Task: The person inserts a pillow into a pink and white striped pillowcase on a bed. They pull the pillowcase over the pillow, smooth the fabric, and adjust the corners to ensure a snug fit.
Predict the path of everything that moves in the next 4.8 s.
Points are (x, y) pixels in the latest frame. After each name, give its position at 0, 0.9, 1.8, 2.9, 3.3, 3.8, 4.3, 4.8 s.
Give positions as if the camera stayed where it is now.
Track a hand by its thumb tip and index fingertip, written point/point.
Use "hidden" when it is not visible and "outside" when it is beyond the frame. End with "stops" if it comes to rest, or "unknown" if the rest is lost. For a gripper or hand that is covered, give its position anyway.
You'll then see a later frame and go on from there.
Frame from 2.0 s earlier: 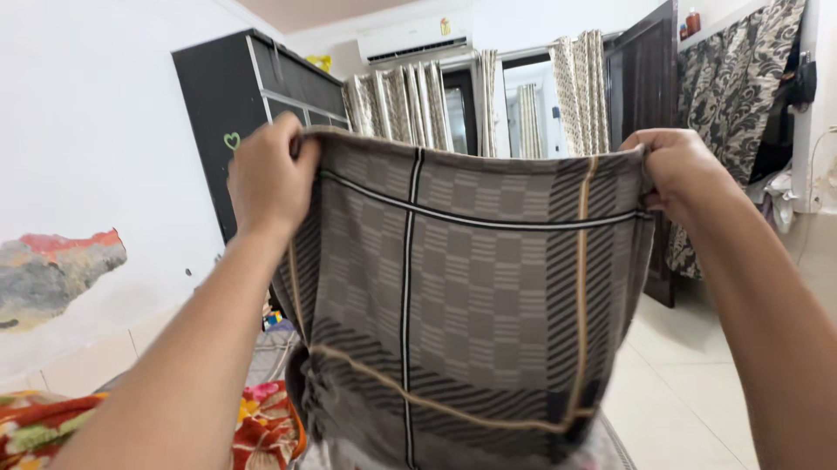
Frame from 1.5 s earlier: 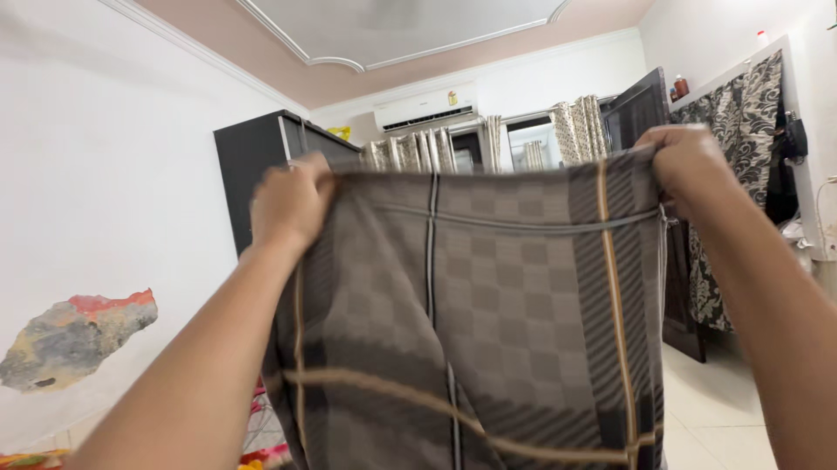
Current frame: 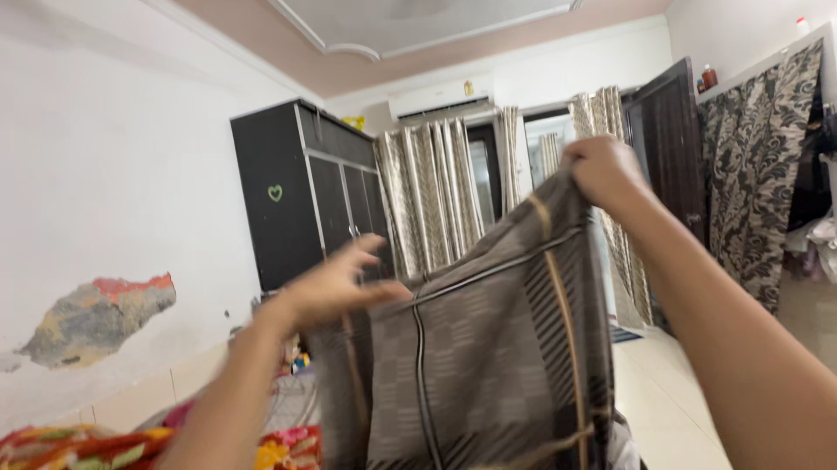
grey plaid pillowcase: (484, 352) (342, 291) (10, 468) outside stops
pink and white striped pillow: (623, 446) (450, 444) outside outside outside outside outside outside
left hand: (395, 299)/(371, 243) (259, 206)/(270, 203) outside outside outside outside outside outside
right hand: (574, 162)/(560, 164) (458, 151)/(448, 153) (358, 309)/(365, 309) outside (563, 466)/(558, 466) outside outside outside

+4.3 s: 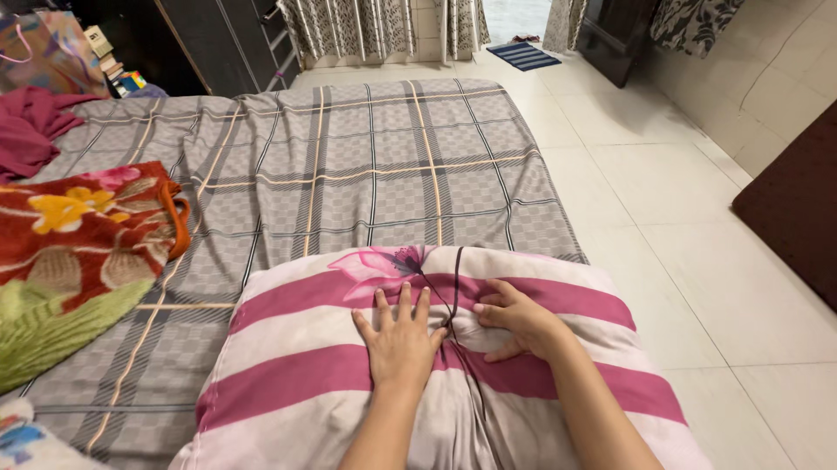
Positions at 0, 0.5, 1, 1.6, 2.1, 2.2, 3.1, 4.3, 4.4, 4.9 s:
pink and white striped pillow: (438, 366) (438, 356) (436, 402) (434, 431) (439, 461) (446, 429) (443, 415) (432, 414) (431, 406) (423, 407)
left hand: (445, 332)/(423, 289) (454, 336)/(435, 293) (447, 390)/(428, 345) (342, 436)/(345, 398) (400, 440)/(372, 387) (419, 446)/(379, 387) (397, 404)/(370, 367) (392, 414)/(349, 366) (388, 398)/(350, 355) (382, 379)/(343, 348)
right hand: (475, 307)/(485, 287) (480, 339)/(474, 316) (503, 361)/(495, 362) (450, 360)/(463, 295) (425, 382)/(403, 323) (432, 373)/(428, 315) (403, 393)/(402, 366) (403, 396)/(402, 331) (397, 388)/(386, 332) (445, 390)/(436, 362)

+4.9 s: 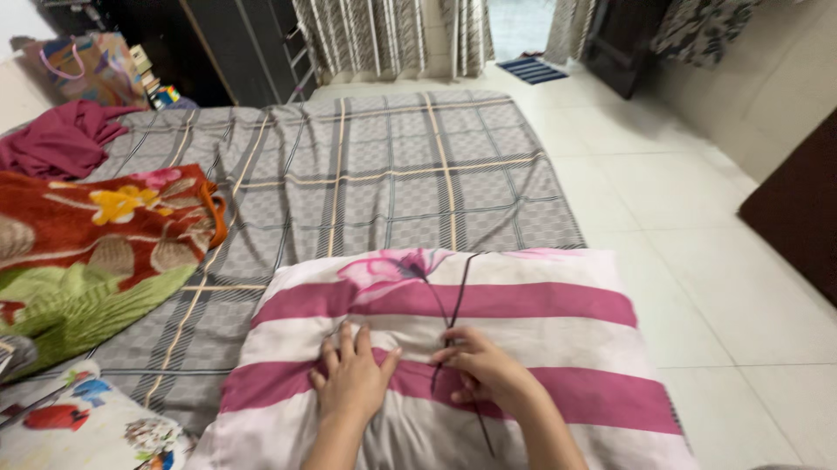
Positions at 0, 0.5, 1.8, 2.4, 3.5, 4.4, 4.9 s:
pink and white striped pillow: (438, 363) (435, 359) (339, 156) (455, 112) (458, 325) (473, 372) (462, 350)
left hand: (398, 353)/(363, 326) (627, 364)/(587, 333) outside unknown
right hand: (455, 365)/(447, 342) (697, 302)/(670, 297) (561, 70)/(557, 19) unknown

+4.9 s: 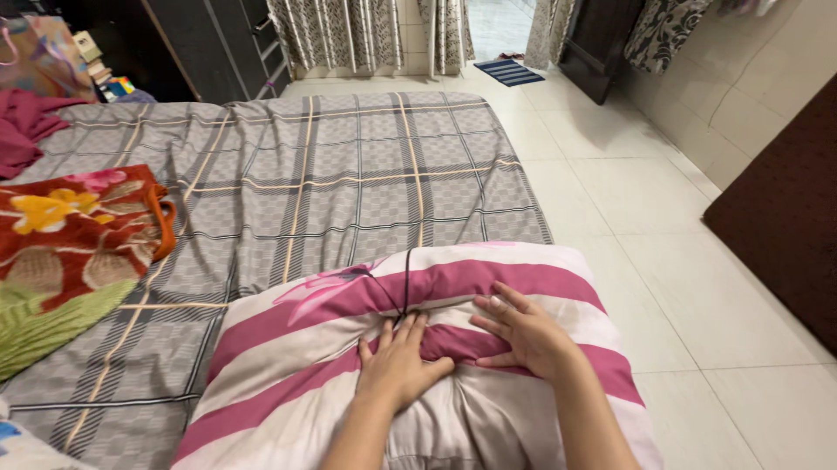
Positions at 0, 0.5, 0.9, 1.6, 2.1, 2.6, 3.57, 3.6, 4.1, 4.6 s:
pink and white striped pillow: (418, 363) (414, 372) (394, 370) (438, 389) (391, 401) (396, 387) (394, 371) (394, 371) (398, 365) (390, 377)
left hand: (452, 364)/(420, 311) (482, 450)/(458, 377) (466, 365)/(461, 353) (227, 368)/(203, 368) (445, 408)/(418, 333) (458, 387)/(427, 335) (529, 413)/(515, 383) (520, 404)/(507, 376) (507, 374)/(480, 332) (507, 408)/(484, 369)
right hand: (493, 298)/(495, 285) (512, 337)/(539, 320) (501, 259)/(509, 241) (413, 333)/(417, 307) (477, 332)/(488, 304) (496, 336)/(518, 324) (558, 317)/(548, 291) (553, 324)/(542, 298) (489, 333)/(507, 307) (501, 370)/(496, 323)

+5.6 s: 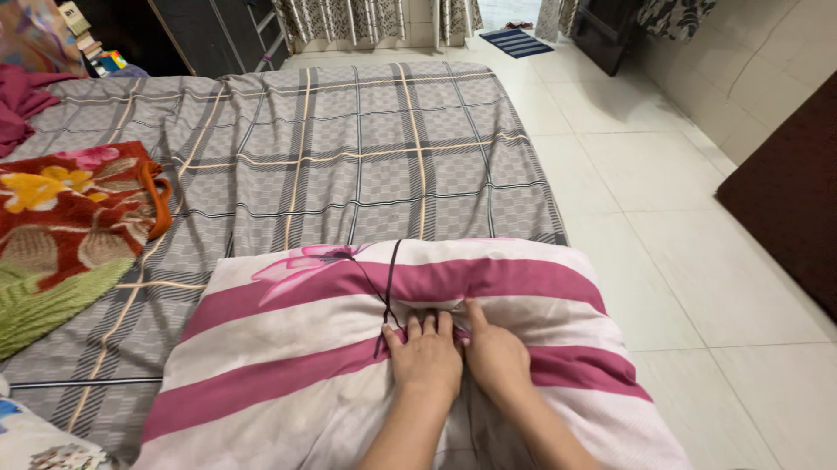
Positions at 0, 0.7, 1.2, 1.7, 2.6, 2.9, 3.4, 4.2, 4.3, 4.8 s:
pink and white striped pillow: (399, 359) (397, 380) (401, 364) (398, 364) (390, 338) (390, 342) (398, 345) (389, 332) (389, 333) (380, 357)
left hand: (457, 343)/(440, 312) (430, 435)/(413, 385) (383, 385)/(347, 336) (381, 394)/(345, 343) (503, 345)/(458, 280) (498, 351)/(457, 283) (524, 354)/(512, 319) (560, 338)/(549, 282) (560, 335)/(549, 282) (558, 452)/(548, 376)
right hand: (467, 340)/(471, 297) (491, 393)/(480, 373) (438, 343)/(450, 341) (415, 393)/(430, 336) (491, 295)/(511, 263) (495, 310)/(523, 280) (574, 289)/(618, 276) (597, 310)/(586, 288) (588, 324)/(569, 306) (577, 416)/(560, 424)

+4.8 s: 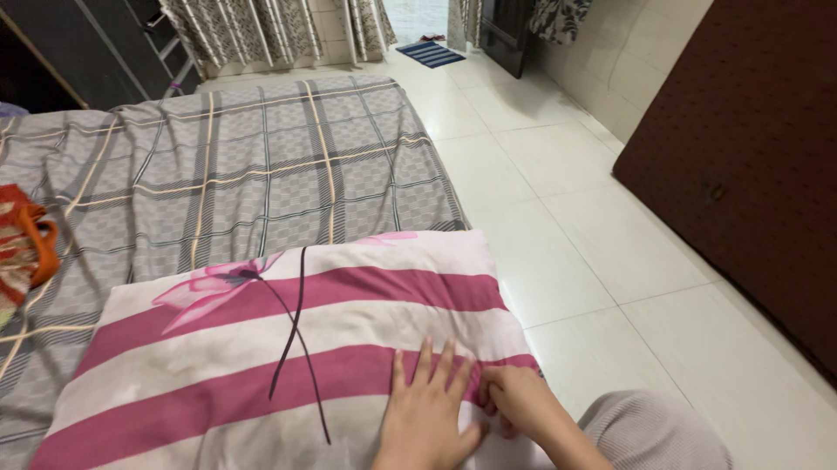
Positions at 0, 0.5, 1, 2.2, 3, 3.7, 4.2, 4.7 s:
pink and white striped pillow: (301, 359) (309, 349) (308, 362) (355, 362) (349, 339) (357, 343) (354, 355) (361, 347)
left hand: (474, 419)/(463, 352) (476, 396)/(448, 321) (450, 393)/(439, 340) (279, 406)/(241, 366) (261, 334)/(208, 306) (249, 351)/(214, 328) outside/(150, 439) (223, 433)/(165, 405)
right hand: (496, 386)/(483, 396) (485, 372)/(476, 383) (443, 380)/(471, 325) (350, 359)/(346, 350) (296, 301)/(285, 248) (307, 311)/(310, 293) (322, 378)/(310, 360) (292, 377)/(300, 312)

